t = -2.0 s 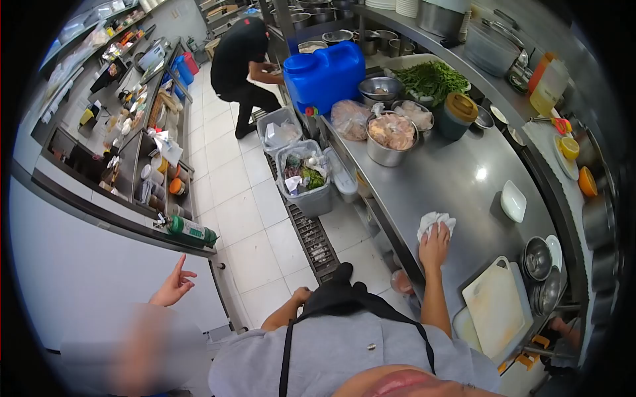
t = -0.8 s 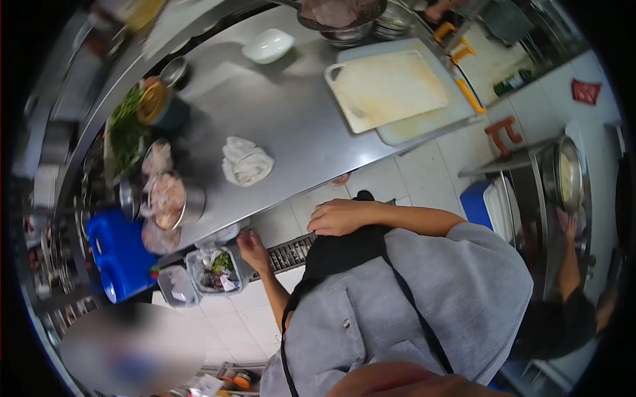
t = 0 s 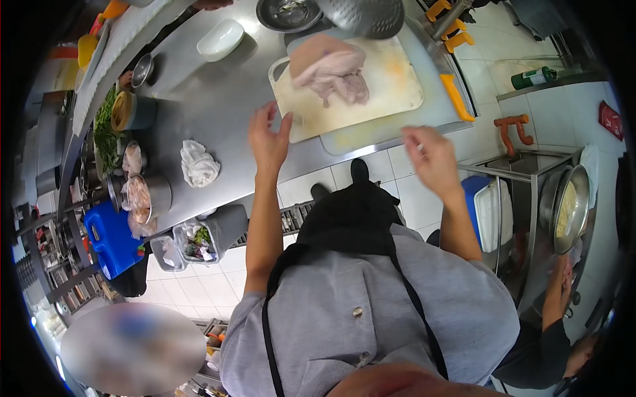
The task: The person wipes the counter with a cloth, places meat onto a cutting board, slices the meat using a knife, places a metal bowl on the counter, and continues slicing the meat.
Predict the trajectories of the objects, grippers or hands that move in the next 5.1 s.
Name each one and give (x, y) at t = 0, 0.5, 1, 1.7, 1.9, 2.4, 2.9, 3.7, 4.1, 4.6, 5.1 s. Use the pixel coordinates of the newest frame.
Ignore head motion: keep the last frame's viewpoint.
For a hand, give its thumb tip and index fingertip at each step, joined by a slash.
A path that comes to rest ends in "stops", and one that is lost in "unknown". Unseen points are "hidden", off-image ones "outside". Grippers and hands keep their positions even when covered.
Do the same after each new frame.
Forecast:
knife with orange handle: (446, 81) (445, 79) (448, 81) (448, 81) (448, 81) (450, 72) (434, 91) (420, 90) (407, 84) stops
skin-on pork slab: (329, 68) (329, 68) (342, 70) (357, 75) (355, 82) (355, 82) (348, 47) (383, 71) stops
left hand: (286, 117)/(273, 105) (217, 151)/(208, 147) (310, 79)/(303, 66) (272, 95)/(257, 92) (214, 154)/(197, 152) (331, 94)/(321, 69) (345, 41)/(324, 46) (383, 51)/(377, 36) (392, 55)/(381, 34) (378, 41)/(373, 28) (384, 50)/(372, 29)
right hand: (408, 141)/(406, 134) (449, 97)/(453, 80) (372, 58)/(365, 49) (371, 51)/(374, 44) (419, 67)/(426, 55) (448, 86)/(455, 77) (445, 122)/(441, 116) (423, 108)/(422, 114) (411, 97)/(410, 103) stops

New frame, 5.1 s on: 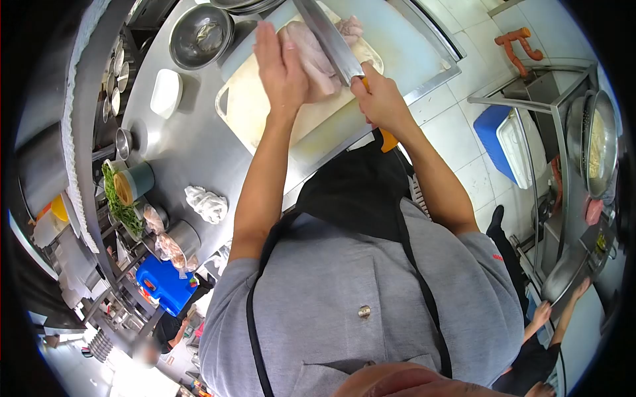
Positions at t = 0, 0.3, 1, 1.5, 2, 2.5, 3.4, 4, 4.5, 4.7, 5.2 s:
knife with orange handle: (347, 65) (343, 65) (348, 83) (310, 65) (312, 72) (323, 89) (359, 136) (315, 88) (326, 104) (322, 96) (288, 93)
skin-on pork slab: (314, 60) (315, 59) (307, 66) (293, 67) (280, 71) (276, 84) (250, 114) (244, 116) (257, 117) (250, 118) (254, 109)
left hand: (294, 44)/(271, 25) (314, 44)/(283, 22) (304, 52)/(284, 31) (294, 55)/(274, 40) (288, 58)/(271, 43) (295, 62)/(280, 45) (246, 105)/(233, 101) (278, 125)/(265, 104) (292, 120)/(269, 73) (292, 118)/(255, 75) (274, 84)/(265, 77)
right hand: (352, 80)/(359, 84) (351, 84)/(355, 81) (365, 94)/(364, 90) (328, 73)/(335, 74) (332, 82)/(339, 83) (341, 101)/(347, 100) (394, 159)/(403, 156) (348, 102)/(357, 97) (363, 126)/(370, 122) (361, 114)/(367, 109) (326, 102)/(328, 96)

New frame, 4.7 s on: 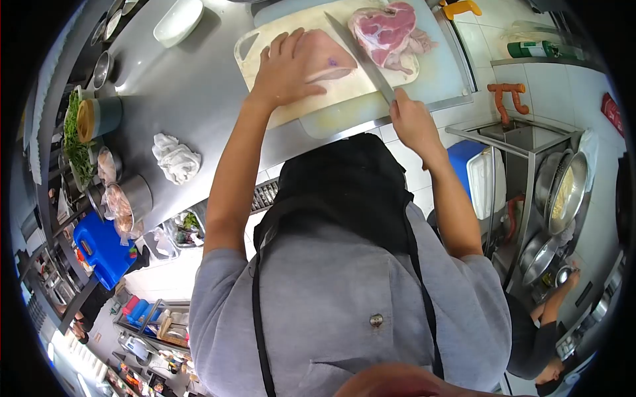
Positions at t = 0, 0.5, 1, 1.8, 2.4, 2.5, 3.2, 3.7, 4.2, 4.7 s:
knife with orange handle: (374, 73) (347, 58) (418, 52) (444, 73) (339, 46) (341, 48) (348, 54) (373, 75) (360, 67) (334, 52)
skin-on pork slab: (320, 57) (339, 47) (354, 26) (354, 26) (338, 43) (342, 41) (332, 42) (323, 46) (318, 48) (322, 44)
red and pink pork chunk: (388, 36) (388, 36) (393, 31) (407, 6) (406, 12) stops
left hand: (322, 85)/(306, 28) (321, 45)/(316, 35) (365, 38)/(353, 15) (344, 5)/outside (318, 46)/(313, 35) (319, 48)/(314, 35) (320, 56)/(313, 40) stops
right hand: (393, 105)/(398, 103) (370, 81)/(373, 77) (433, 93)/(437, 92) (449, 116)/(452, 116) (364, 72)/(365, 66) (366, 73)/(367, 66) (371, 70)/(374, 68) (388, 86)/(392, 85) (374, 78)/(379, 77) (350, 73)/(353, 69)

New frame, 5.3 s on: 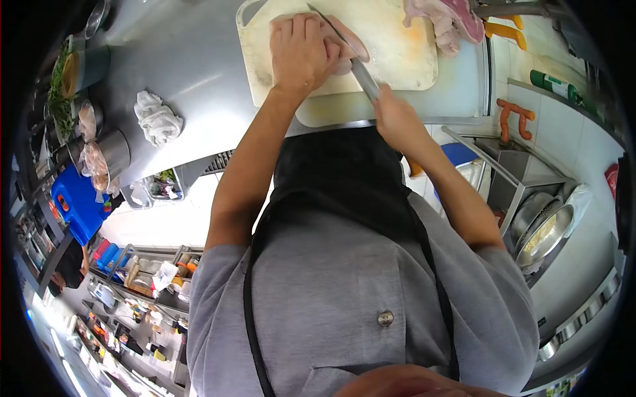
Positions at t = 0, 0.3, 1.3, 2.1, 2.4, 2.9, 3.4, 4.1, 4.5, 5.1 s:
knife with orange handle: (362, 76) (367, 82) (361, 71) (347, 47) (332, 34) (341, 44) (357, 81) (348, 63) (373, 74) (348, 66)
skin-on pork slab: (329, 47) (335, 48) (325, 50) (324, 48) (318, 47) (321, 49) (323, 47) (324, 49) (315, 48) (317, 47)
left hand: (328, 40)/(320, 23) (325, 41)/(319, 24) (317, 38)/(313, 17) (316, 36)/(314, 18) (312, 37)/(310, 18) (313, 37)/(310, 19) (320, 40)/(310, 21) (316, 37)/(311, 20) (307, 37)/(305, 24) (309, 35)/(306, 20)
right hand: (373, 97)/(374, 88) (384, 110)/(386, 104) (390, 114)/(390, 105) (364, 78)/(370, 71) (349, 59)/(359, 55) (359, 78)/(364, 70) (370, 109)/(376, 102) (364, 91)/(368, 84) (394, 118)/(403, 115) (379, 118)/(382, 108)

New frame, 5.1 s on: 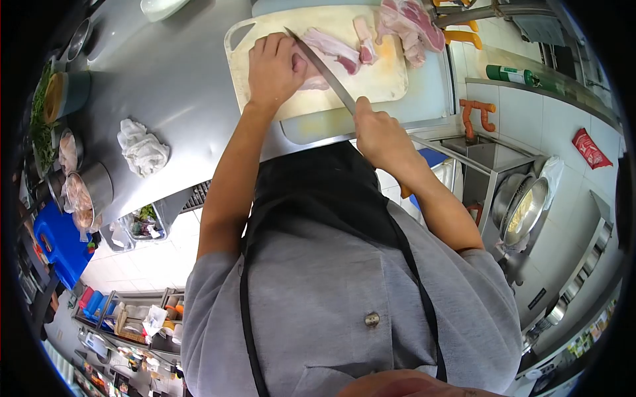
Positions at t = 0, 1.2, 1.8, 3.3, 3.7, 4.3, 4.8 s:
knife with orange handle: (334, 83) (308, 52) (341, 95) (325, 77) (357, 89) (329, 82) (328, 79)
left hand: (296, 57)/(294, 43) (290, 60)/(289, 45) (291, 60)/(291, 44) (293, 61)/(293, 48) (285, 59)/(285, 45) (283, 46)/(279, 34) (278, 47)/(277, 35)
right hand: (366, 127)/(367, 118) (329, 76)/(333, 69) (355, 118)/(359, 109) (345, 102)/(344, 95) (379, 127)/(384, 122) (364, 119)/(363, 111) (365, 118)/(365, 109)

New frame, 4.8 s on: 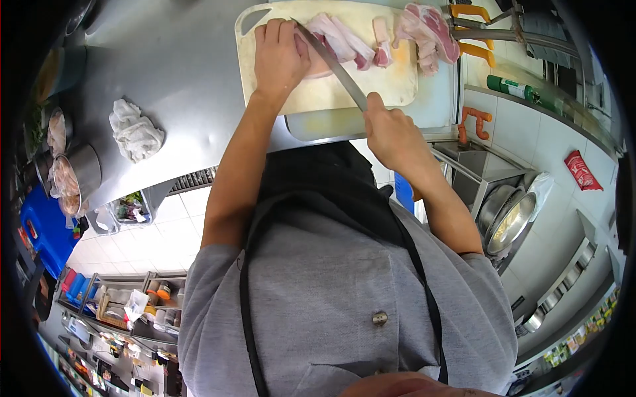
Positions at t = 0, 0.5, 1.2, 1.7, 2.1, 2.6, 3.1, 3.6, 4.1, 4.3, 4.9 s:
knife with orange handle: (344, 79) (329, 62) (338, 79) (332, 78) (331, 75) (322, 58) (363, 97) (330, 70) (328, 71) (319, 71) (319, 75)
skin-on pork slab: (311, 57) (309, 62) (305, 59) (304, 59) (307, 59) (306, 59) (302, 58) stops
left hand: (294, 38)/(296, 25) (295, 44)/(293, 31) (292, 44)/(295, 32) (293, 45)/(293, 31) (296, 46)/(294, 32) (300, 47)/(297, 33) (289, 48)/(278, 34) (285, 51)/(278, 35) (279, 45)/(278, 35) (282, 42)/(281, 33) (284, 40)/(284, 34)
right hand: (377, 123)/(377, 114) (345, 89)/(355, 84) (355, 110)/(360, 98) (347, 101)/(352, 91) (344, 99)/(348, 89) (344, 93)/(347, 84) (379, 137)/(383, 130) (346, 99)/(348, 90) (346, 105)/(354, 102) (343, 109)/(350, 105) (348, 121)/(350, 111)

